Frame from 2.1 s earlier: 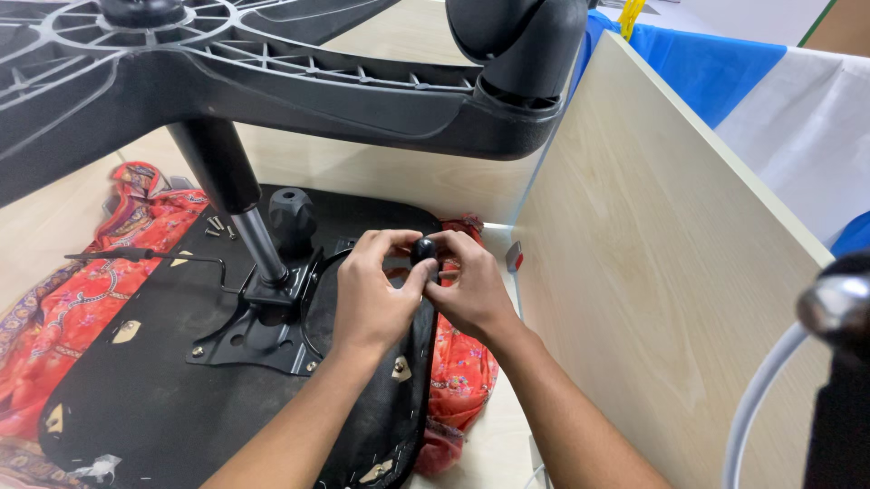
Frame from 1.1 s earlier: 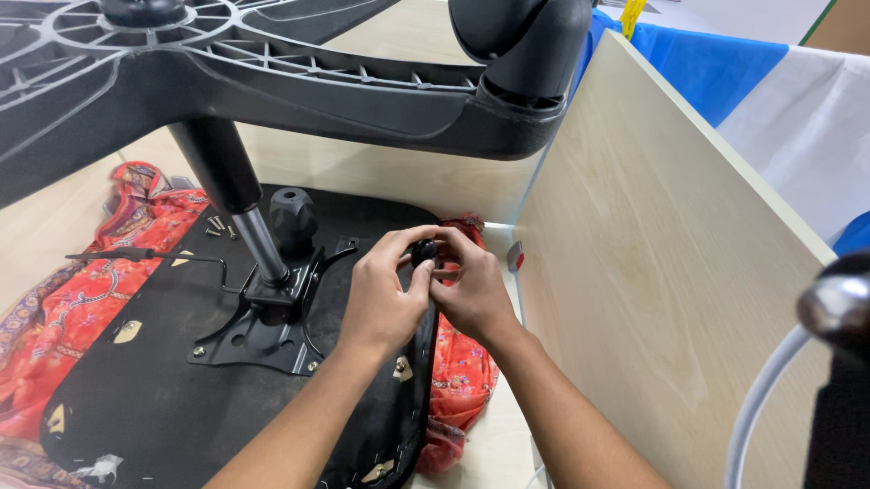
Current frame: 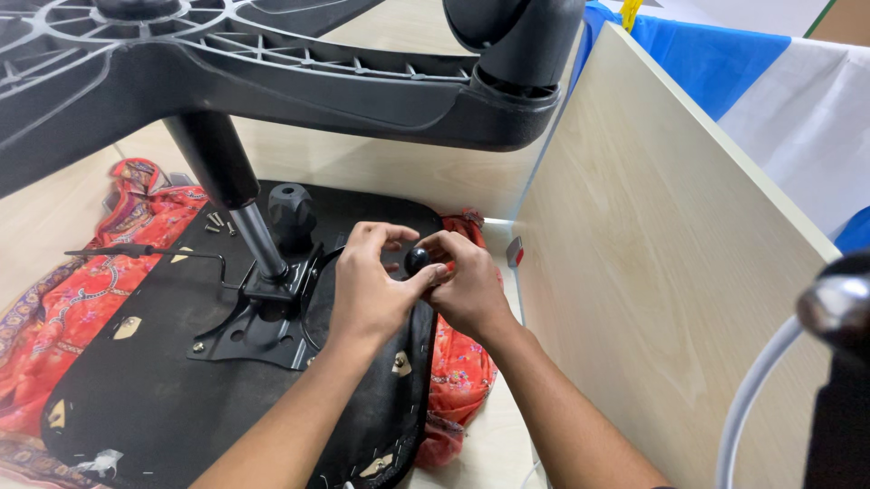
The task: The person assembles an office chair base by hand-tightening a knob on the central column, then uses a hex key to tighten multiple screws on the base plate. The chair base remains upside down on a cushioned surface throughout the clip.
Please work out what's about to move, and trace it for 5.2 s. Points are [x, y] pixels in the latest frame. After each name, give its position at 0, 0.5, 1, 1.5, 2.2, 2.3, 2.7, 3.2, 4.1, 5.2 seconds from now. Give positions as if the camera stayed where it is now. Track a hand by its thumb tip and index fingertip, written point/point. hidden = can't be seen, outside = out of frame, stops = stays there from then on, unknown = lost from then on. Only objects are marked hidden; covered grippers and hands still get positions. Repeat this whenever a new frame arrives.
left hand: [439, 265]/[414, 232] [440, 274]/[422, 250] [425, 259]/[423, 232] [424, 256]/[422, 223] [433, 260]/[418, 233] [432, 263]/[420, 241] [426, 258]/[410, 228] [426, 263]/[414, 239] [423, 261]/[410, 237] [425, 255]/[408, 228]

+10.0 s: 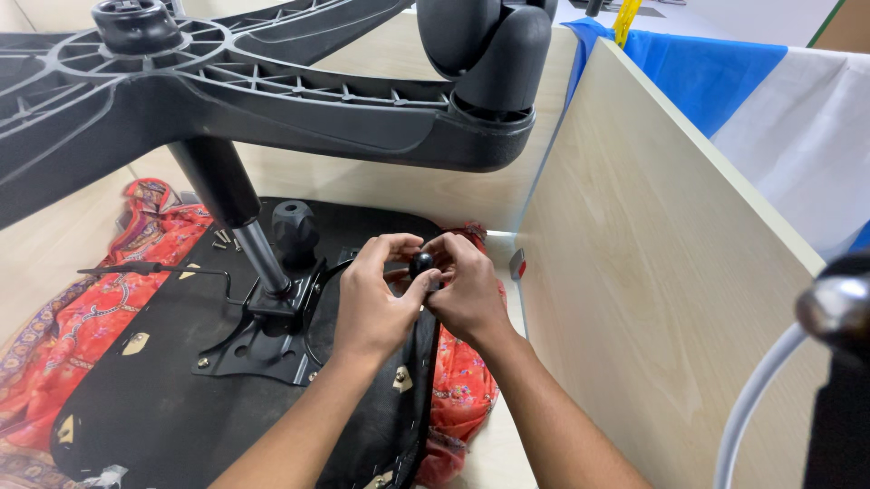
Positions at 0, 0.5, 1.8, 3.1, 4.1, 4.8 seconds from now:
black-handled screwdriver: [421, 266] [418, 260] [408, 254] [421, 268] [424, 269] [425, 262]
left hand: [431, 272]/[416, 244] [425, 265]/[423, 238] [417, 258]/[413, 227] [436, 270]/[410, 205] [440, 272]/[420, 252] [434, 267]/[434, 232]

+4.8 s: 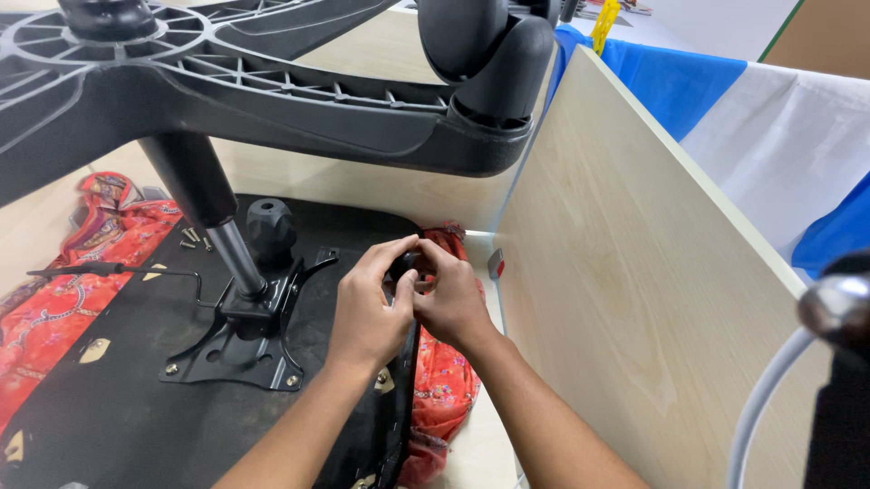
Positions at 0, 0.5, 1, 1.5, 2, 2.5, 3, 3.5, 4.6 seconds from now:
left hand: [414, 270]/[415, 234] [408, 264]/[394, 230] [409, 269]/[390, 239] [407, 271]/[395, 249] [409, 266]/[401, 233] [409, 263]/[392, 224] [415, 271]/[398, 251] [404, 265]/[396, 243] [421, 266]/[403, 229]

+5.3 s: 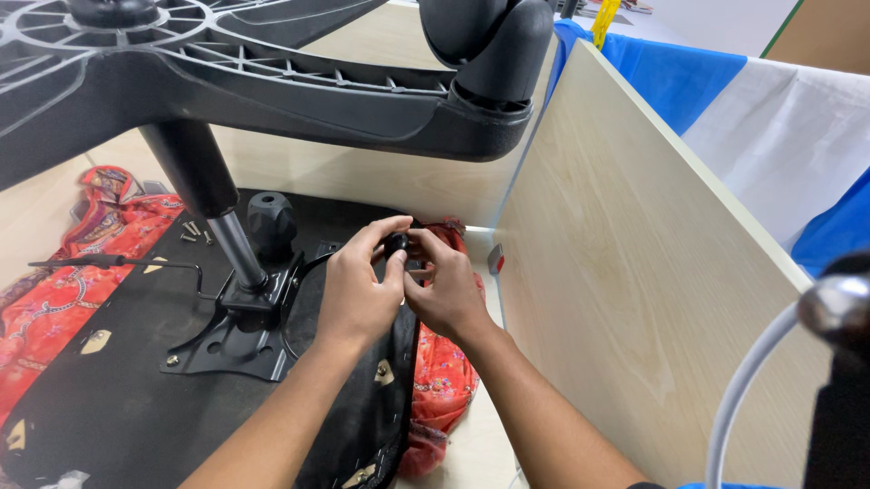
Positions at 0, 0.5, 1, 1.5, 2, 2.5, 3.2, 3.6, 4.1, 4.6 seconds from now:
left hand: [404, 251]/[408, 217] [407, 253]/[405, 218] [412, 264]/[396, 241] [415, 264]/[410, 238] [411, 258]/[411, 224] [405, 253]/[397, 220] [410, 263]/[408, 224] [406, 257]/[402, 229] [416, 263]/[400, 243] [406, 261]/[396, 236]
right hand: [400, 264]/[401, 235] [398, 263]/[400, 241] [405, 269]/[407, 253] [408, 266]/[409, 243] [402, 268]/[405, 238] [397, 262]/[403, 247] [403, 270]/[404, 237] [404, 268]/[402, 240] [405, 272]/[409, 253] [401, 270]/[407, 249]

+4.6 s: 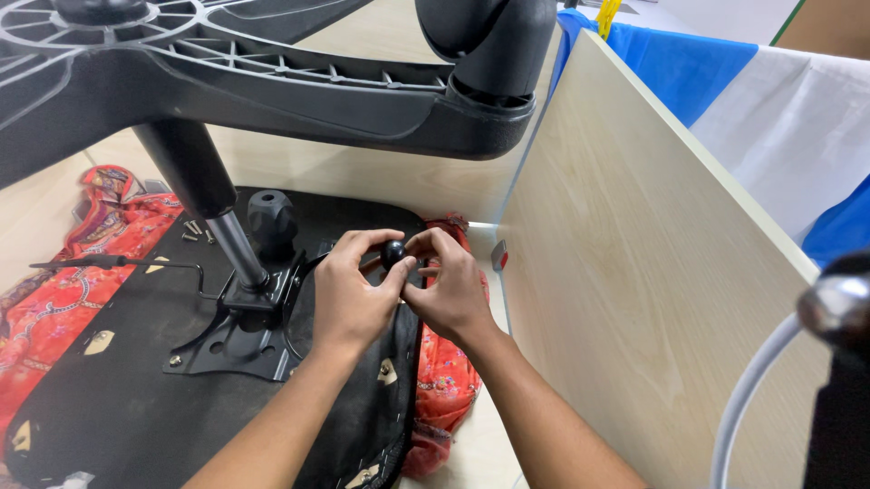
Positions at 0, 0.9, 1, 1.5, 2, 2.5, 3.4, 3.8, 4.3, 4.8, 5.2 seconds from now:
black-handled screwdriver: [393, 254] [311, 279] [295, 290] [238, 393] [172, 315] [159, 259] [167, 274] [151, 235] [170, 197] [150, 196] [138, 188]
black five-star wheeled chair base with column: [135, 79] [135, 79] [135, 79] [135, 79] [135, 79] [119, 79] [129, 81] [118, 79] [152, 76] [134, 74] [109, 50]
left hand: [407, 262]/[397, 236] [315, 244]/[319, 240] [302, 251]/[306, 252] [270, 337]/[279, 367] [212, 269]/[203, 301] [190, 225]/[180, 209] [201, 243]/[192, 232] [205, 204]/[158, 184] [222, 180]/[198, 184] [206, 173]/[181, 149] [185, 163]/[170, 134]
right hand: [402, 270]/[408, 249] [374, 290]/[366, 268] [363, 304]/[354, 284] [315, 347]/[304, 332] [233, 238]/[268, 185] [197, 203]/[225, 173] [189, 202]/[244, 191] [168, 199]/[246, 199] [203, 197]/[200, 194] [197, 195]/[199, 193] [177, 178]/[193, 193]

